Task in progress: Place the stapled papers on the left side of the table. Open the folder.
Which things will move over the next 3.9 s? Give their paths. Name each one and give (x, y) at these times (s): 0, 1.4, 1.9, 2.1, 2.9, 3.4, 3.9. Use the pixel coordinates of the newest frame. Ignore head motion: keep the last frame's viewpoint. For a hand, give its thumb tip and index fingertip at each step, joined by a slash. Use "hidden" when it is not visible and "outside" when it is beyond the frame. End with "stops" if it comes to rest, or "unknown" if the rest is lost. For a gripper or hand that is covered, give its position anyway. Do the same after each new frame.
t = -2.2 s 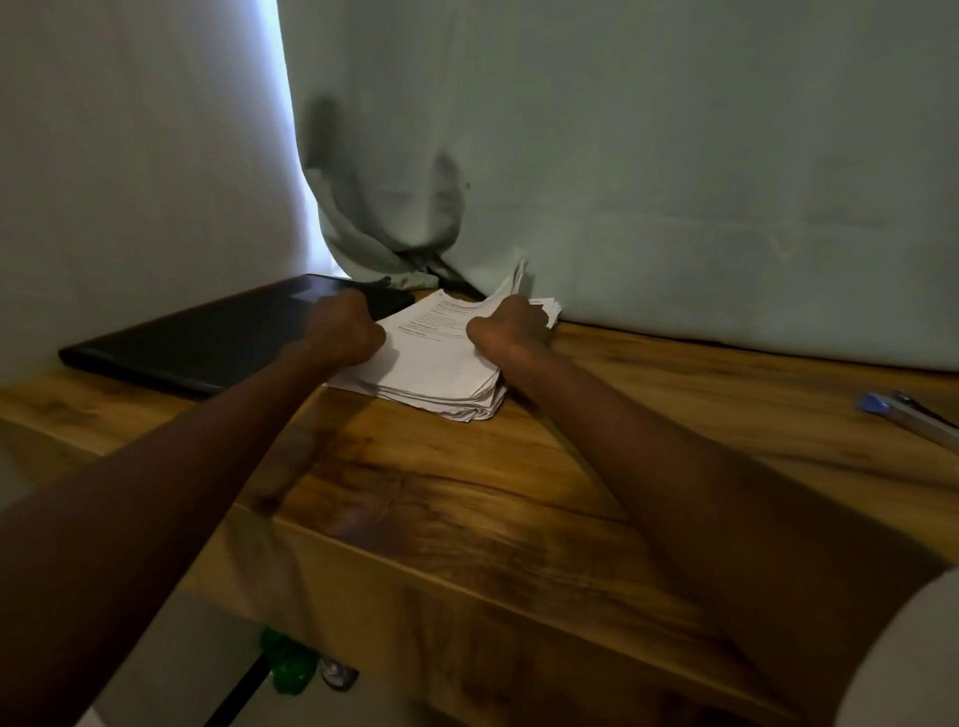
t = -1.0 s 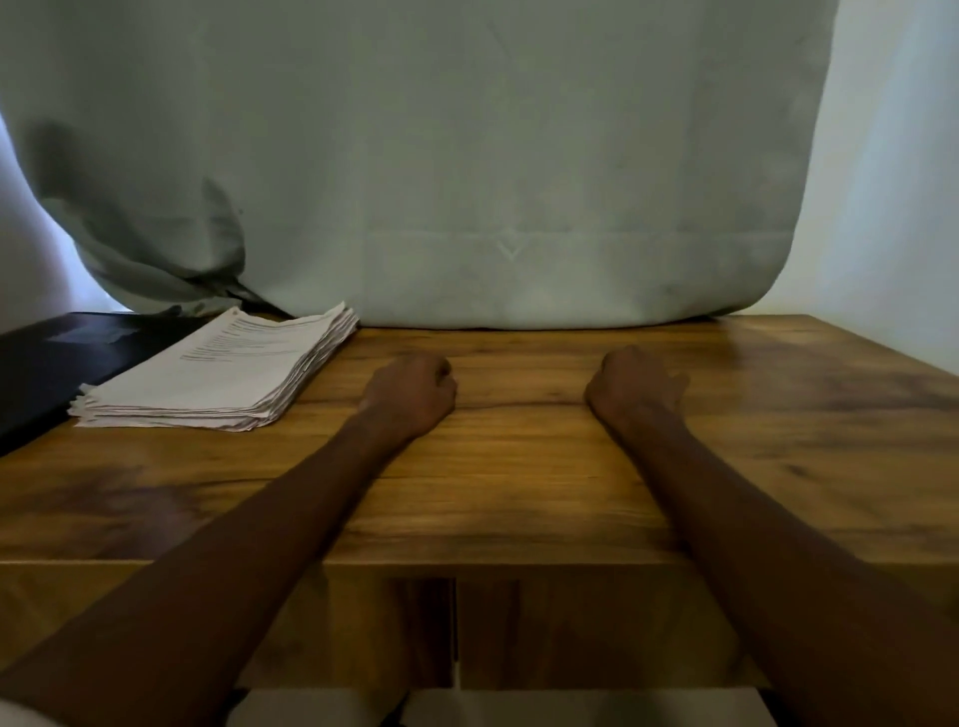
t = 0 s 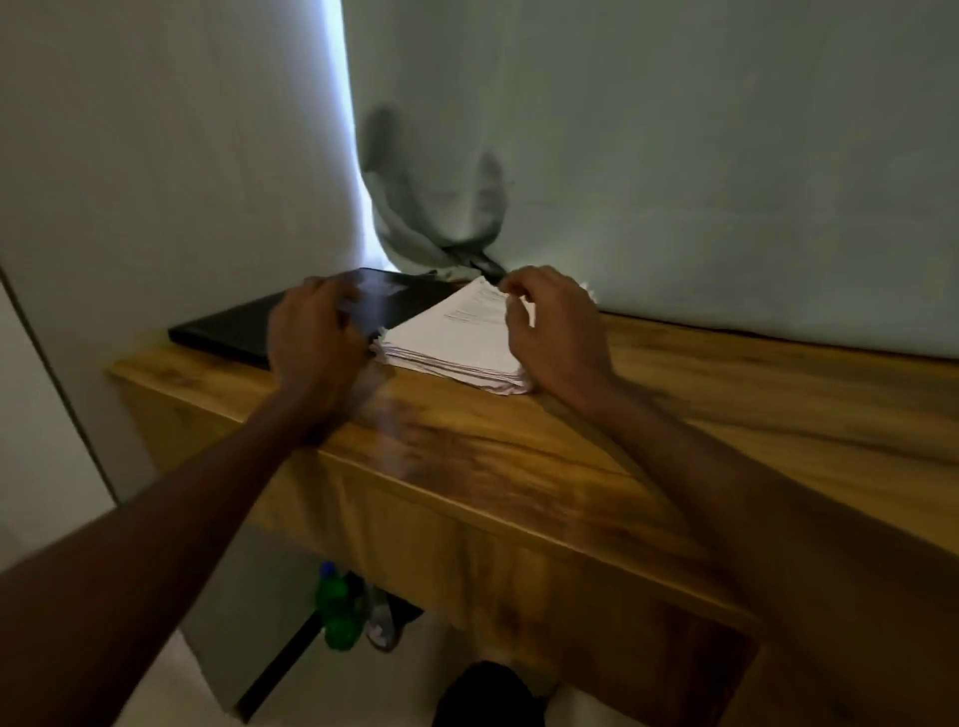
large stack of printed papers: (468, 337) (494, 336) (487, 330) (493, 334) (733, 390) (734, 397) (734, 397)
black document folder: (270, 319) (270, 319) (270, 319) (270, 319) (270, 319) (270, 319) (317, 302)
left hand: (350, 321)/(351, 300) (448, 317)/(415, 326) (448, 333)/(415, 327) (452, 334)/(419, 325) (666, 394)/(647, 368) (512, 347)/(489, 306) (378, 353)/(355, 348)
right hand: (515, 299)/(505, 288) (531, 320)/(547, 329) (521, 319)/(538, 310) (530, 338)/(544, 332) (806, 385)/(820, 382) (563, 321)/(573, 281) (454, 322)/(450, 303)

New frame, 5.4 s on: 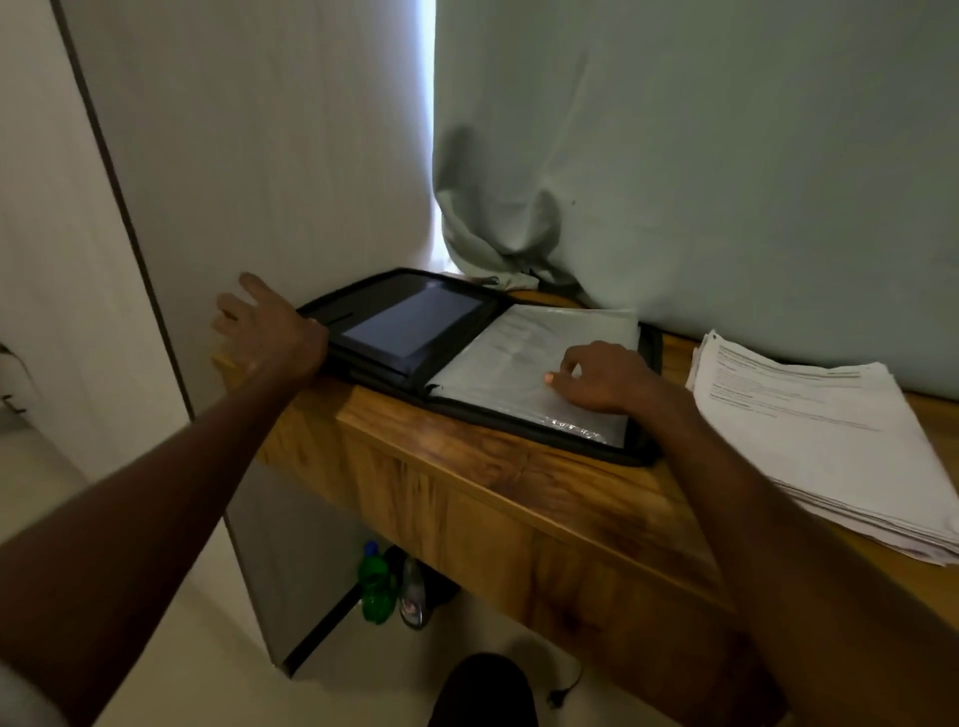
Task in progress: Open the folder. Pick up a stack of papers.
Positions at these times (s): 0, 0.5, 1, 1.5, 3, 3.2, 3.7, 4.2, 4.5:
large stack of printed papers: (817, 439) (817, 439) (797, 433) (805, 432) (877, 490) stops
thin bundle of printed papers: hidden hidden hidden hidden (708, 375) (729, 378) (739, 391) (743, 396) (736, 390)
left hand: (311, 326)/(248, 288) (623, 306)/(600, 320) (726, 342)/(705, 359) (727, 343)/(712, 338) (667, 308)/(664, 311) (680, 313)/(670, 314) (694, 321)/(677, 322) (694, 324)/(680, 318) (693, 322)/(680, 314)
right hand: (543, 374)/(564, 375) (692, 317)/(683, 317) (892, 376)/(905, 394) (889, 395)/(891, 395) (952, 375)/(924, 355) (858, 333)/(838, 344) (839, 355)/(833, 369) (863, 363)/(869, 384) (872, 389)/(885, 394)

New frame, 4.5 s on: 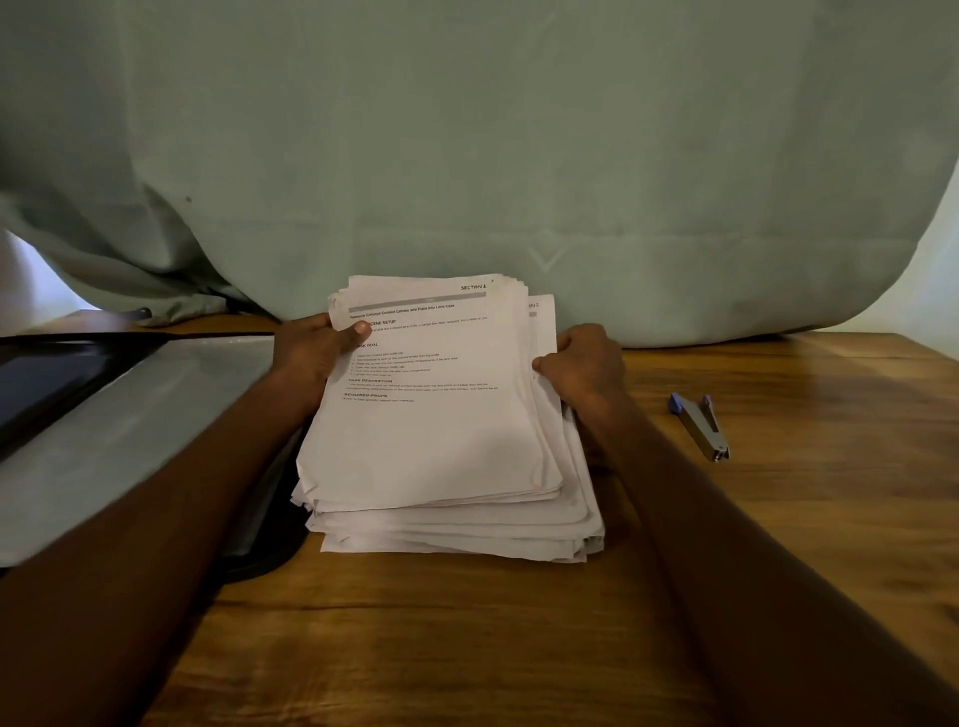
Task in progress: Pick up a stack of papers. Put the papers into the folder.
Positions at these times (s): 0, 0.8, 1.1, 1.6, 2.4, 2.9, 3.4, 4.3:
thin bundle of printed papers: (432, 393) (433, 400) (433, 398) (422, 387) (407, 419) (423, 346) (451, 221) (336, 206)
left hand: (371, 328)/(360, 320) (384, 336)/(374, 326) (376, 336)/(368, 327) (358, 326)/(348, 318) (366, 351)/(366, 338) (340, 267)/(332, 263) (398, 267)/(391, 244) (293, 244)/(295, 239)
right hand: (541, 361)/(552, 362) (517, 334)/(545, 357) (533, 351)/(540, 356) (532, 372)/(560, 341) (553, 335)/(546, 341) (466, 317)/(470, 309) (486, 251)/(500, 226) (378, 264)/(387, 238)

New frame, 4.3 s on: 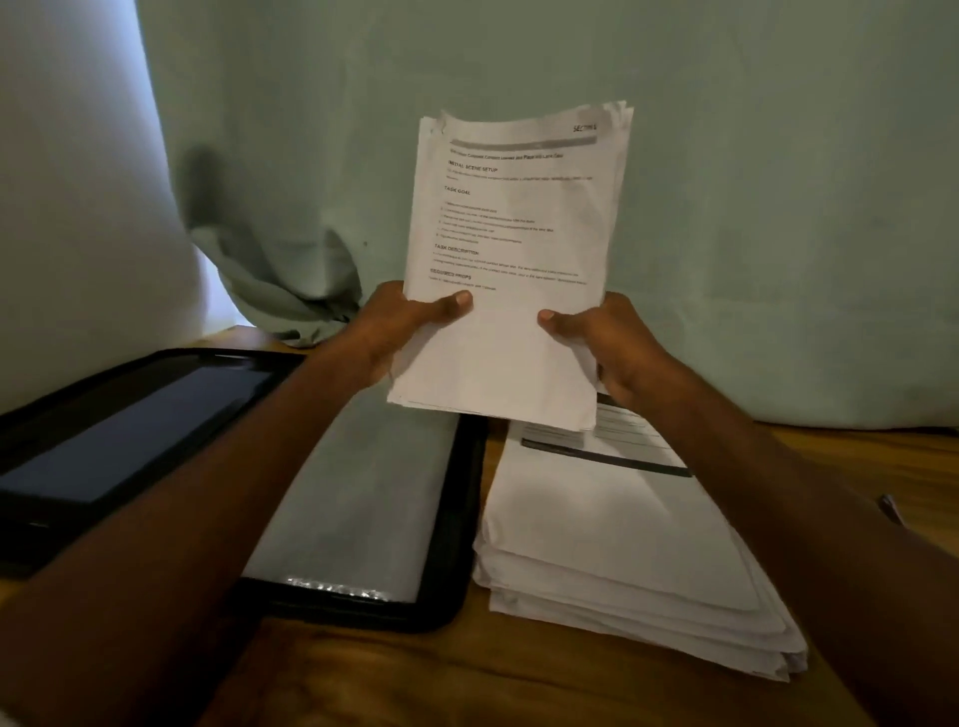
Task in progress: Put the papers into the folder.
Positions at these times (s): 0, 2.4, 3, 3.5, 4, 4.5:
thin bundle of printed papers: (506, 262) (410, 237) (399, 265) (384, 266) (381, 269) (393, 295)
clear plastic sleeve: (360, 495) (331, 480) (328, 481) (330, 486) stops
left hand: (468, 295)/(460, 288) (375, 352)/(370, 342) (371, 346)/(372, 328) (392, 358)/(383, 354) (385, 350)/(371, 355) (340, 381)/(340, 380)
right hand: (539, 319)/(544, 294) (425, 301)/(430, 301) (416, 308)/(433, 301) (400, 309)/(417, 300) (393, 309)/(404, 305) (414, 326)/(418, 325)

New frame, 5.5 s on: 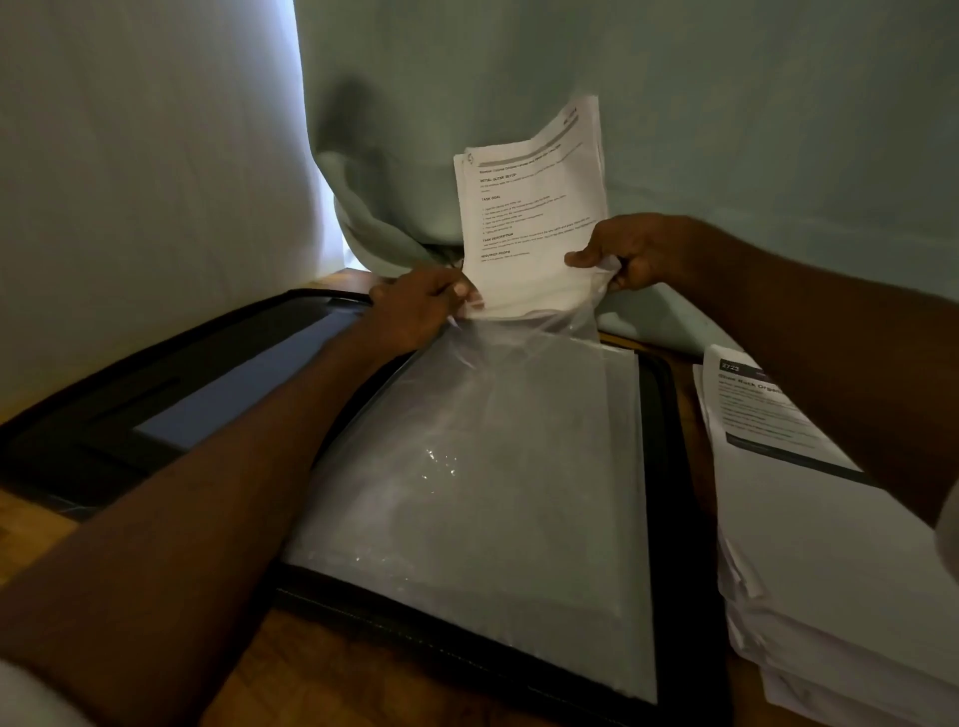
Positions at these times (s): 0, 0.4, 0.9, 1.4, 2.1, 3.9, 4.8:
thin bundle of printed papers: (532, 228) (522, 227) (519, 239) (538, 264) (551, 280) (539, 298) (516, 368)
clear plastic sleeve: (487, 480) (476, 466) (483, 465) (483, 479) (497, 474) (494, 456) (480, 461)
left hand: (462, 280)/(475, 300) (455, 304)/(439, 315) (440, 308)/(446, 326) (515, 316)/(498, 322) (557, 307)/(540, 318) (619, 296)/(608, 295) (478, 317)/(480, 326)
right hand: (569, 266)/(563, 255) (563, 269)/(563, 254) (560, 282)/(550, 271) (575, 286)/(565, 284) (575, 273)/(577, 278) (606, 264)/(606, 276) (579, 300)/(563, 292)

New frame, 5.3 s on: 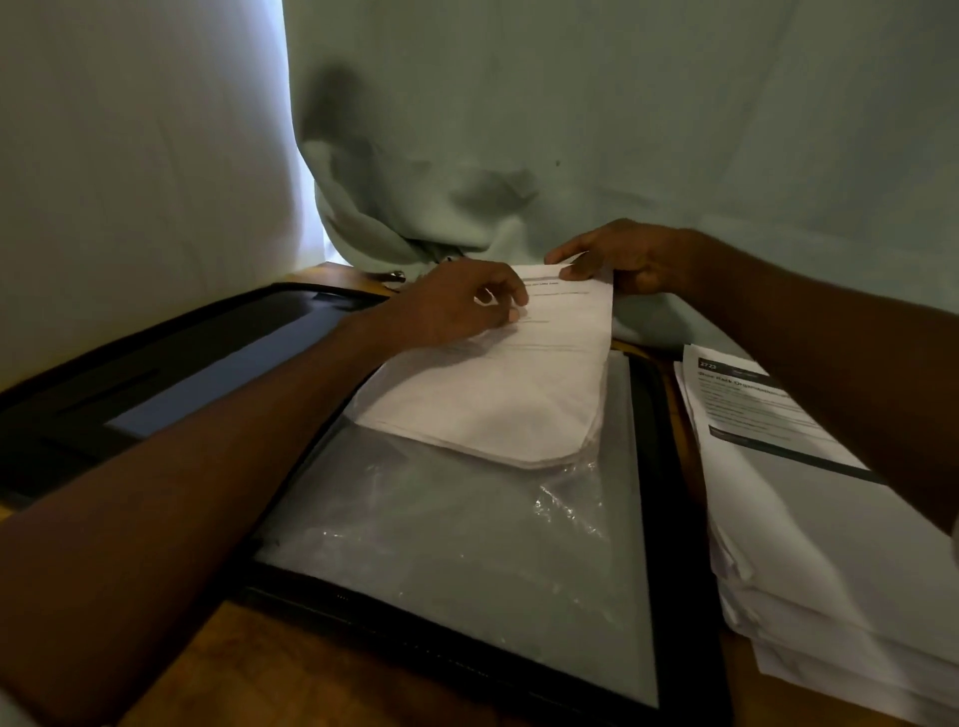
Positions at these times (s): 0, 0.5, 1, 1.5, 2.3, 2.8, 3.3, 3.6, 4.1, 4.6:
thin bundle of printed papers: (502, 367) (497, 375) (490, 417) (470, 411) (462, 448) (469, 446) (499, 453) (486, 444) (481, 436) (216, 340)
clear plastic sleeve: (465, 450) (460, 445) (466, 462) (456, 438) (457, 459) (464, 452) (492, 464) (480, 457) (474, 450) (217, 348)
left hand: (516, 319)/(519, 309) (555, 329)/(556, 298) (580, 382)/(573, 335) (451, 315)/(448, 318) (460, 316)/(463, 321) (473, 307)/(462, 292) (597, 422)/(542, 362) (632, 574)/(587, 452) (640, 719)/(576, 482) (106, 398)/(86, 438)
right hand: (565, 281)/(550, 266) (564, 297)/(551, 288) (562, 325)/(544, 320) (555, 309)/(534, 288) (534, 327)/(531, 330) (571, 323)/(591, 335) (589, 345)/(615, 340) (599, 429)/(601, 399) (608, 384)/(617, 361) (274, 345)/(298, 330)

